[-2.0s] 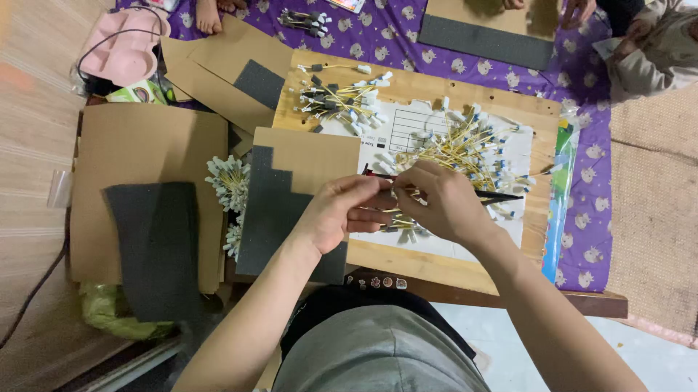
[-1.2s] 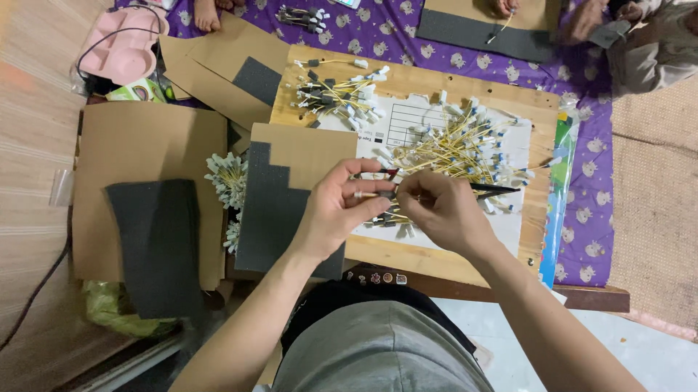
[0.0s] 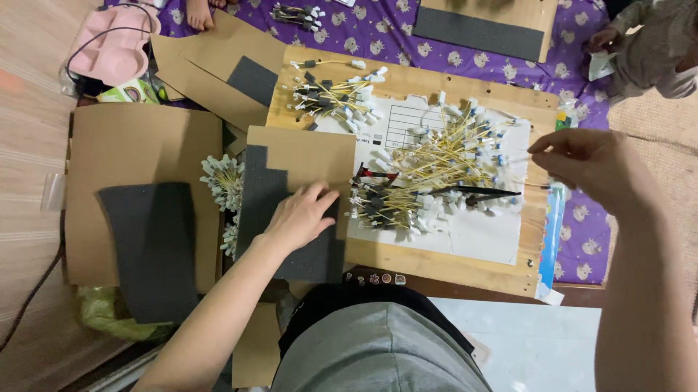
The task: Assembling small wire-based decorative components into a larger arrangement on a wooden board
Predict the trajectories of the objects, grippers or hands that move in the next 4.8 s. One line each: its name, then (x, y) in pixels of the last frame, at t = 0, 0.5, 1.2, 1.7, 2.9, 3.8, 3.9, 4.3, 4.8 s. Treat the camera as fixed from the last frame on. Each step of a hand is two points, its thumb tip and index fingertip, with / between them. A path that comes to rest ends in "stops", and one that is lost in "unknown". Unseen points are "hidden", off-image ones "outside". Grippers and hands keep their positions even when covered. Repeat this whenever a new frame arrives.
yellow wire with white connectors: (532, 163) (483, 161) (376, 171) (380, 172) (381, 175) (384, 185) (381, 186) (385, 200) (370, 191)
small dark gray foam piece: hidden hidden (317, 200) (355, 184) (372, 173) (375, 183) (375, 185) (381, 200) (362, 190)
left hand: (331, 221)/(334, 193) (332, 221)/(340, 194) (333, 205)/(321, 200) (351, 193)/(348, 185) (349, 168)/(377, 185) (351, 168)/(361, 149) (374, 201)/(365, 155) (387, 210)/(384, 186) (351, 194)/(356, 187)
right hand: (537, 157)/(530, 156) (501, 183)/(485, 160) (390, 172)/(390, 170) (395, 177)/(390, 173) (383, 171)/(384, 167) (387, 188)/(390, 185) (389, 189)/(388, 187) (391, 208)/(391, 212) (470, 172)/(466, 171)

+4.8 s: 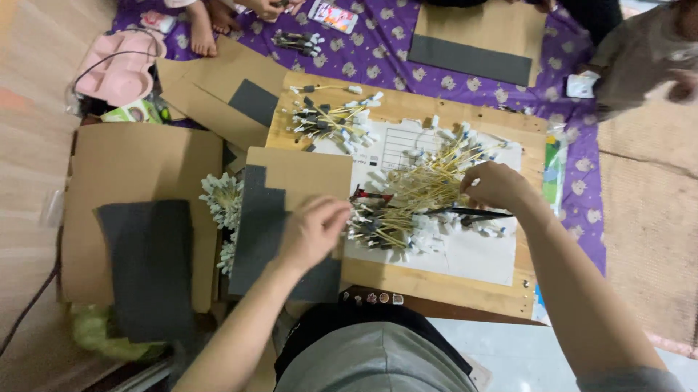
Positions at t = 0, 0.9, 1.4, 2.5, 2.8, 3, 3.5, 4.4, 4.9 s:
yellow wire with white connectors: hidden (460, 146) (380, 196) (383, 195) (385, 196) (384, 197) (390, 201) (393, 219) (391, 215)
small dark gray foam piece: hidden (309, 230) (353, 208) (376, 202) (375, 200) (376, 201) (380, 193) (385, 217) (385, 214)
left hand: (350, 215)/(355, 209) (320, 233)/(311, 226) (350, 218)/(345, 210) (377, 207)/(370, 210) (377, 202)/(370, 207) (382, 197)/(372, 204) (353, 183)/(383, 202) (367, 194)/(373, 184) (376, 209)/(365, 176)
right hand: (466, 194)/(462, 193) (458, 152)/(460, 141) (383, 200)/(383, 194) (385, 201)/(380, 190) (385, 202)/(382, 191) (391, 204)/(386, 194) (391, 205)/(393, 202) (398, 215)/(396, 216) (395, 221)/(395, 222)

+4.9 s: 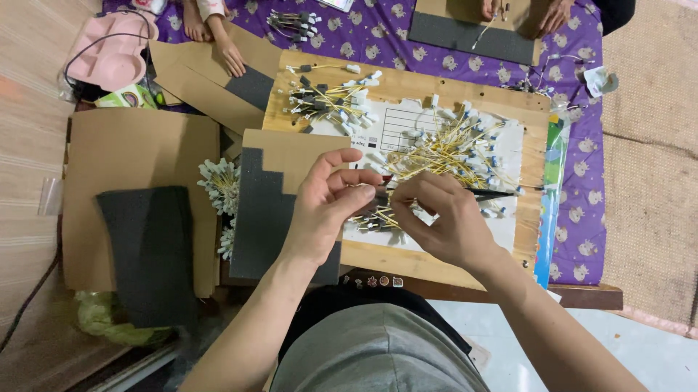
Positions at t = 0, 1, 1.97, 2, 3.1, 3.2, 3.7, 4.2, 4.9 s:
yellow wire with white connectors: hidden hidden (370, 174) (370, 174) (381, 177) (382, 176) (384, 166) (394, 191) (386, 191)
small dark gray foam piece: hidden hidden hidden hidden (372, 184) (373, 183) (377, 176) (387, 196) (379, 192)
left hand: (372, 190)/(360, 157) (373, 202)/(382, 196) (310, 226)/(296, 216) (311, 226)/(295, 215) (375, 180)/(366, 188) (377, 178)/(366, 187) (365, 183)/(365, 198) (379, 192)/(383, 188) (377, 195)/(381, 181)
right hand: (391, 201)/(391, 202) (439, 174)/(427, 169) (375, 180)/(375, 175) (373, 179)/(373, 175) (385, 182)/(378, 175) (385, 182)/(378, 175) (388, 169)/(389, 167) (394, 190)/(398, 189) (396, 193)/(396, 189)

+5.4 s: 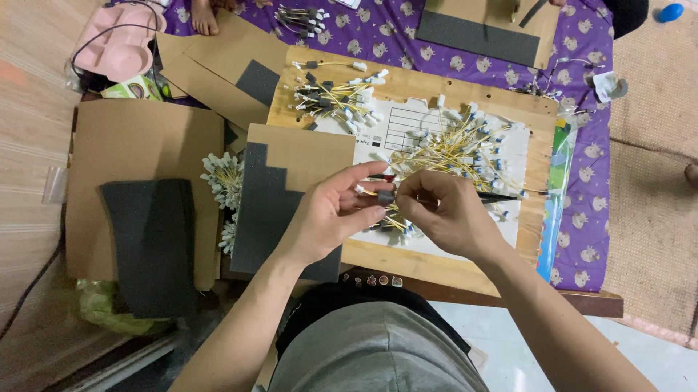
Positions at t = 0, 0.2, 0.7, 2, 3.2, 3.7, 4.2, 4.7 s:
yellow wire with white connectors: hidden hidden hidden (374, 177) (383, 176) (384, 175) (385, 183) (388, 189)
small dark gray foam piece: (385, 197) (385, 205) (386, 182) hidden hidden hidden hidden hidden
small dark gray foam piece: hidden hidden hidden (314, 176) (376, 183) (375, 180) (377, 174) (381, 190)
left hand: (387, 219)/(386, 166) (390, 212)/(394, 182) (379, 198)/(386, 194) (307, 173)/(290, 153) (373, 189)/(367, 190) (377, 171)/(366, 180) (329, 156)/(374, 171) (385, 200)/(371, 176)
right hand: (403, 202)/(402, 202) (398, 211)/(398, 212) (490, 165)/(494, 161) (377, 178)/(374, 174) (389, 180)/(381, 166) (390, 182)/(385, 173) (388, 189)/(393, 191) (395, 192)/(399, 192)

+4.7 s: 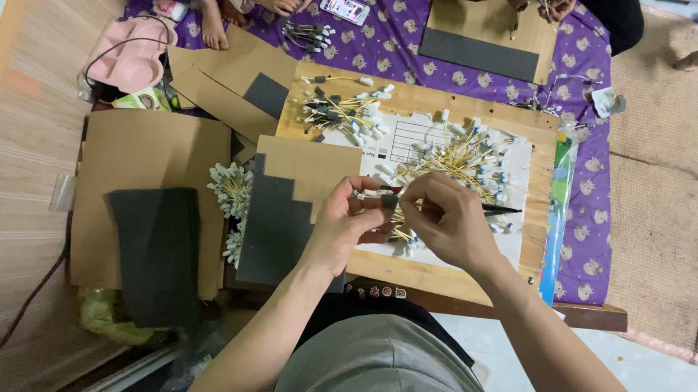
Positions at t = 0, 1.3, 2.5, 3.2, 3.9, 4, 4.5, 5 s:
yellow wire with white connectors: hidden hidden (380, 189) (388, 187) (393, 188) (393, 188) (389, 198) (392, 199)
small dark gray foam piece: hidden hidden (252, 175) (374, 199) (380, 193) (380, 193) (383, 184) (384, 201)
left hand: (392, 212)/(378, 188) (373, 199)/(379, 193) (263, 178)/(243, 171) (371, 209)/(366, 205) (386, 187)/(375, 197) (384, 189)/(374, 199) (352, 165)/(376, 186) (387, 212)/(385, 190)
right hand: (403, 203)/(406, 204) (464, 180)/(473, 180) (380, 191)/(381, 189) (387, 191)/(383, 184) (391, 192)/(385, 182) (394, 194)/(387, 184) (392, 200)/(395, 195) (396, 200)/(397, 199)

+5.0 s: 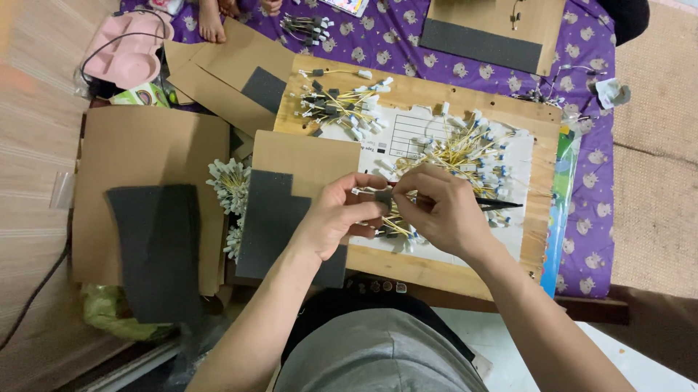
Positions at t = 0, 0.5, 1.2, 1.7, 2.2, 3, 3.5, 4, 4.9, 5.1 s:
yellow wire with white connectors: hidden hidden hidden hidden (463, 133) (387, 183) (386, 184) (383, 184) (385, 197) (384, 201)
small dark gray foam piece: hidden hidden hidden (284, 183) (280, 193) (379, 196) (378, 190) (374, 179) (377, 195) (378, 201)
left hand: (386, 209)/(384, 186) (356, 171)/(371, 159) (393, 206)/(395, 194) (289, 191)/(290, 165) (288, 197)/(274, 189) (377, 201)/(372, 199) (382, 189)/(374, 193) (357, 173)/(382, 190) (348, 178)/(356, 154) (378, 217)/(365, 160)
right hand: (395, 196)/(396, 195) (395, 201)/(392, 202) (428, 203)/(422, 194) (457, 173)/(459, 169) (465, 139)/(465, 131) (394, 190)/(394, 182) (396, 191)/(393, 182) (389, 187)/(391, 187) (395, 201)/(391, 200) (397, 210)/(394, 210)

